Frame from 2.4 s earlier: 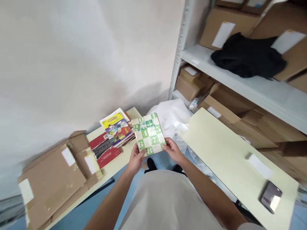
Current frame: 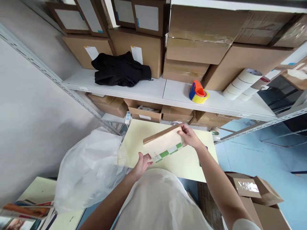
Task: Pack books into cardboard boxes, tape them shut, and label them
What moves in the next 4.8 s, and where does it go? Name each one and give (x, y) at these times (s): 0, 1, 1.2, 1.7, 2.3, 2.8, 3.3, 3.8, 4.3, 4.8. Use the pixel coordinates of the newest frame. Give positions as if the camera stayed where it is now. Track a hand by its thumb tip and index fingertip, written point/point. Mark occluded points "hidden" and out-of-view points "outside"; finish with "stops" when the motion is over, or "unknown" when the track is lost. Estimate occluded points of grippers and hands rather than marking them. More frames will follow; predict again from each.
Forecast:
green and white checkered number book: (165, 143) (163, 148) (164, 148) (164, 149) (162, 145) (167, 145) (156, 144) (145, 140) (138, 129) (138, 129)
left hand: (144, 153)/(155, 154) (149, 157)/(151, 156) (149, 158)/(150, 154) (149, 157)/(150, 153) (152, 153)/(155, 154) (159, 148)/(156, 151) (149, 145)/(151, 144) (140, 143)/(139, 140) (134, 133)/(132, 129) (132, 134)/(131, 129)
right hand: (178, 132)/(177, 129) (177, 138)/(177, 134) (177, 137)/(177, 134) (180, 140)/(177, 131) (173, 136)/(170, 131) (168, 132)/(166, 126) (166, 147)/(163, 140) (151, 141)/(152, 138) (143, 131)/(144, 129) (142, 131)/(143, 129)

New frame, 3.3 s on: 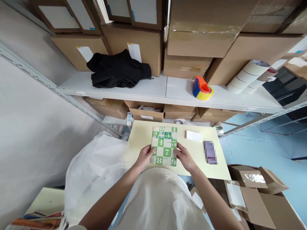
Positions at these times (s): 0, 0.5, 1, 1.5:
green and white checkered number book: (164, 146) (151, 142) (142, 131) (141, 130)
left hand: (157, 148)/(158, 146) (146, 146)/(145, 142) (138, 135)/(136, 131) (136, 136)/(134, 130)
right hand: (175, 149)/(171, 142) (157, 143)/(157, 140) (147, 133)/(148, 130) (146, 132)/(147, 130)

